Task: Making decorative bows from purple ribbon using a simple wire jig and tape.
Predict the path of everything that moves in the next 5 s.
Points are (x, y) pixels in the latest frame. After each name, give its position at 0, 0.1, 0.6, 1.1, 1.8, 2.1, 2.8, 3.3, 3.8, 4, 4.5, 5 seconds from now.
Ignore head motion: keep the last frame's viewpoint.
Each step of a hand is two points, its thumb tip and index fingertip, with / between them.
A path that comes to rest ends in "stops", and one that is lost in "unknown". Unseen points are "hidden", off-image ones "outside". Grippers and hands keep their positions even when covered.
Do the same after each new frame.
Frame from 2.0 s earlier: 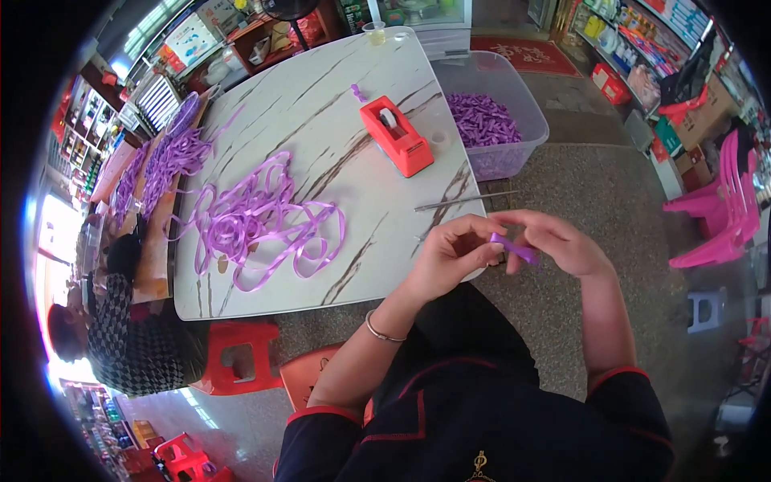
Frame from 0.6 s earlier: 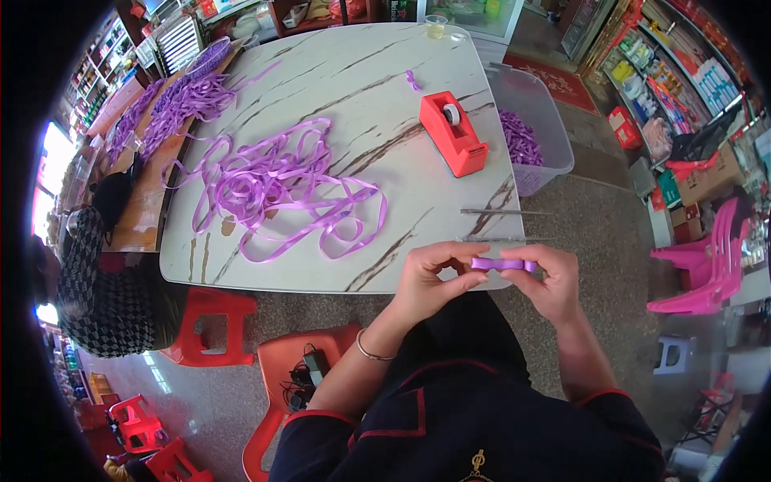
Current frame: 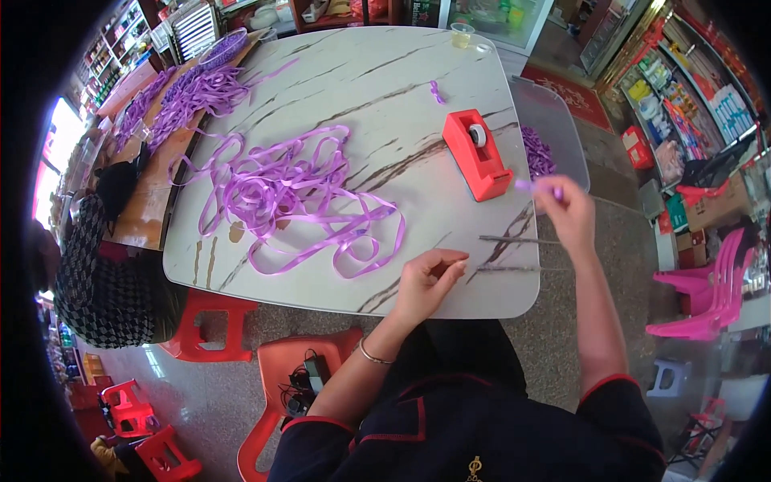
small folded purple ribbon bow: (538, 188) (531, 142) hidden hidden hidden hidden hidden hidden hidden hidden hidden hidden
knotted purple ribbon loop: (371, 246) (371, 246) (371, 246) (443, 244) (633, 290) (624, 274) (660, 270) (630, 275) (599, 290) (590, 294) (575, 305) (593, 277)
left hand: (461, 270)/(464, 257) (457, 269)/(460, 260) (459, 273)/(457, 273) (433, 263)/(431, 253) (504, 277)/(508, 236) (549, 332)/(558, 310) (589, 316)/(601, 282) (583, 314)/(593, 306) (573, 310)/(580, 305) (562, 310)/(572, 304) (568, 296)/(571, 299) (582, 289)/(586, 294)
right hand: (538, 193)/(536, 185) (531, 145)/(531, 139) (408, 197)/(405, 186) (478, 259)/(483, 254) (658, 279)/(645, 245) (685, 224)/(679, 194) (688, 251)/(665, 213) (686, 237)/(661, 206) (607, 298)/(603, 265) (579, 315)/(578, 292) (581, 296)/(586, 284) (601, 266)/(609, 246)

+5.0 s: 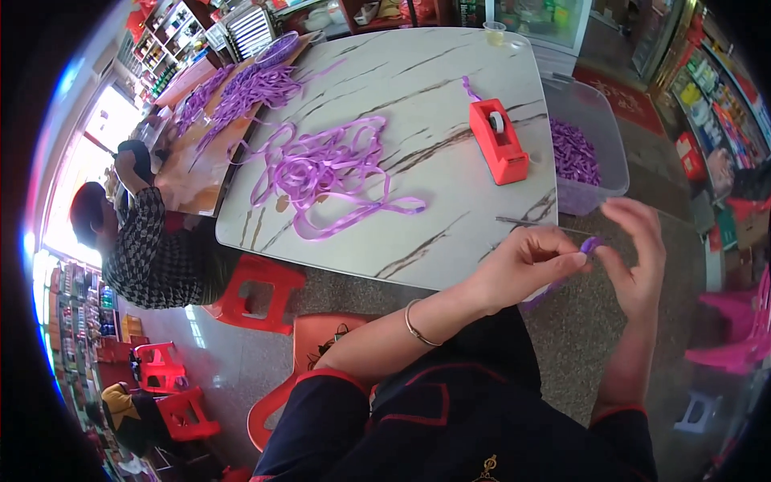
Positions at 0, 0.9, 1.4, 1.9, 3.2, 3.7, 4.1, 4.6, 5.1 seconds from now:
knotted purple ribbon loop: (585, 248) (571, 270) (605, 289) (608, 292) (617, 303) (583, 301) (563, 317) (544, 303) (574, 307)
left hand: (579, 265)/(587, 273) (590, 204)/(597, 231) (615, 234)/(624, 254) (627, 245)/(631, 266) (521, 267)/(524, 264) (541, 289)/(556, 288) (529, 291)/(547, 294) (552, 289)/(549, 300) (559, 298)/(566, 296)
right hand: (605, 245)/(610, 220) (552, 310)/(538, 307) (599, 329)/(597, 324) (583, 340)/(583, 336) (635, 319)/(697, 300) (603, 341)/(606, 312) (582, 274)/(553, 315) (570, 302)/(565, 297) (597, 300)/(579, 319)

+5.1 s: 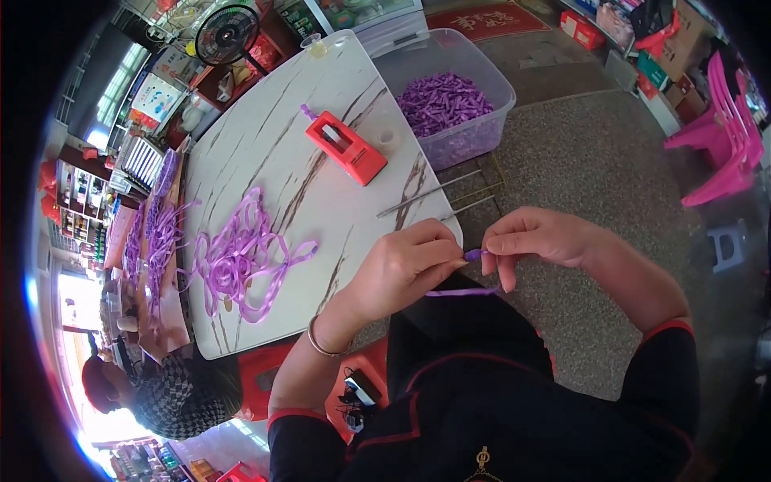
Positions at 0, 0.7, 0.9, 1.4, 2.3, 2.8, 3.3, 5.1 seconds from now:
knotted purple ribbon loop: (471, 265) (499, 243) (516, 231) (521, 237) (466, 174) (462, 188) (464, 190) (490, 260)
left hand: (451, 265)/(454, 260) (483, 224)/(480, 244) (506, 214)/(502, 230) (513, 215)/(511, 225) (438, 167)/(439, 168) (454, 177)/(449, 178) (458, 181)/(449, 183) (456, 175)/(447, 174)
right hand: (489, 246)/(487, 272) (517, 226)/(522, 221) (538, 222)/(537, 230) (537, 228)/(535, 241) (480, 189)/(473, 193) (471, 197)/(466, 199) (470, 199)/(466, 201) (516, 346)/(514, 349)

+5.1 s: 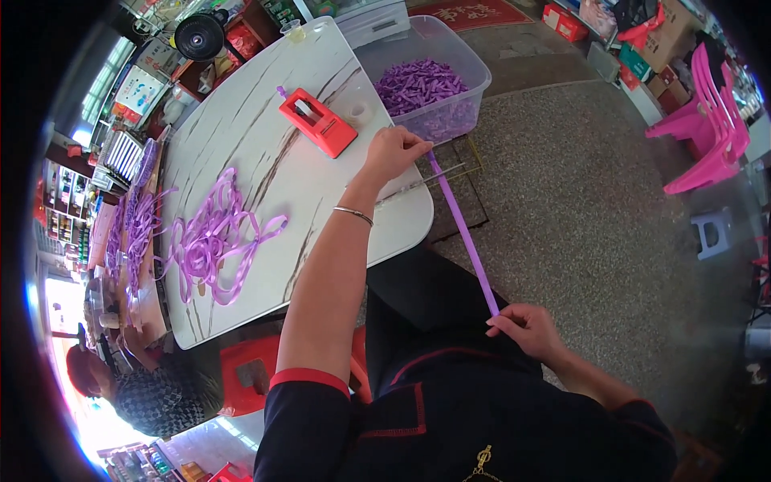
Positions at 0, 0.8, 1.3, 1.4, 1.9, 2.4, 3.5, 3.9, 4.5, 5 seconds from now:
knotted purple ribbon loop: (464, 231) (475, 234) (454, 159) (434, 111) (412, 122) (443, 180) (426, 144) (428, 156) (437, 174) (436, 172)
left hand: (428, 147)/(419, 148) (427, 147)/(418, 150) (427, 151)/(420, 153) (426, 153)/(418, 155) (415, 145)/(411, 149) (419, 145)/(419, 150) (415, 141)/(410, 149) (414, 139)/(409, 146) (424, 150)/(420, 151) (428, 153)/(421, 154)
right hand: (495, 322)/(493, 325) (514, 338)/(513, 328) (487, 139)/(456, 124) (438, 54)/(405, 56) (387, 64)/(378, 71) (430, 159)/(427, 164) (419, 100)/(408, 109) (420, 122)/(413, 131) (436, 170)/(429, 179) (446, 186)/(446, 191)

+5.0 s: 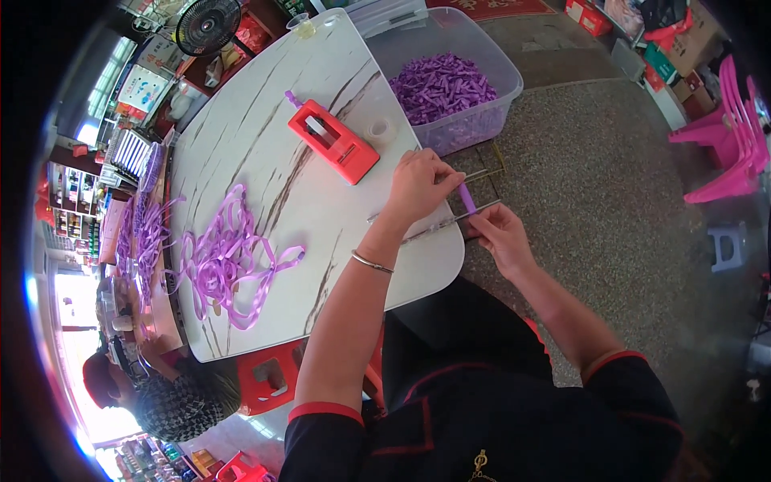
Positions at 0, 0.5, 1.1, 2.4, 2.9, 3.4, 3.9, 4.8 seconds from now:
knotted purple ribbon loop: (466, 199) (466, 194) (466, 196) (462, 201) (470, 216) (466, 203) (473, 205) (471, 197)
small piece of clear tape: hidden hidden hidden (336, 138) (371, 160) (456, 188) (469, 197) hidden
left hand: (458, 178)/(450, 177) (455, 200)/(462, 204) (456, 228)/(485, 226) (436, 216)/(472, 228) (438, 218)/(479, 221) (436, 218)/(477, 222) (435, 218)/(481, 218) (432, 220)/(472, 227)
right hand: (476, 215)/(476, 219) (478, 218)/(475, 224) (478, 218)/(477, 226) (339, 136)/(348, 138) (373, 161)/(384, 158) (454, 179)/(461, 179) (477, 192)/(481, 186) (487, 178)/(479, 188)

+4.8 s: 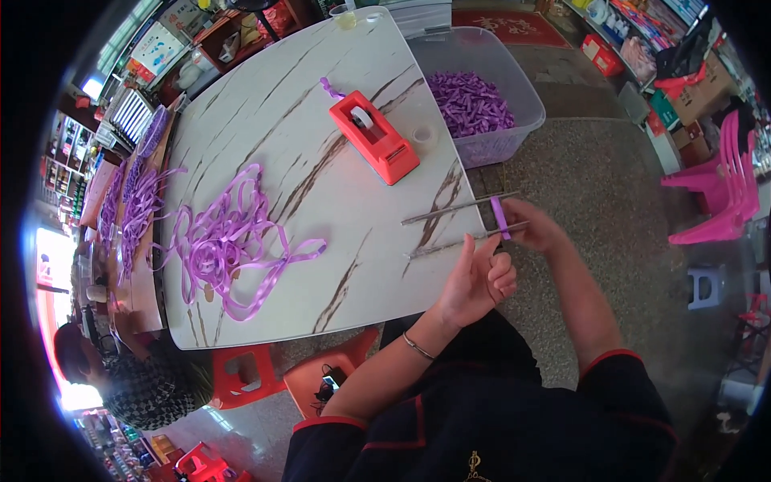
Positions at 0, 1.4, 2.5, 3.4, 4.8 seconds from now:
right hand: (510, 199)/(500, 208) (513, 194)/(505, 213) (490, 216)/(487, 225) (499, 215)/(516, 217) (499, 199)/(486, 211)

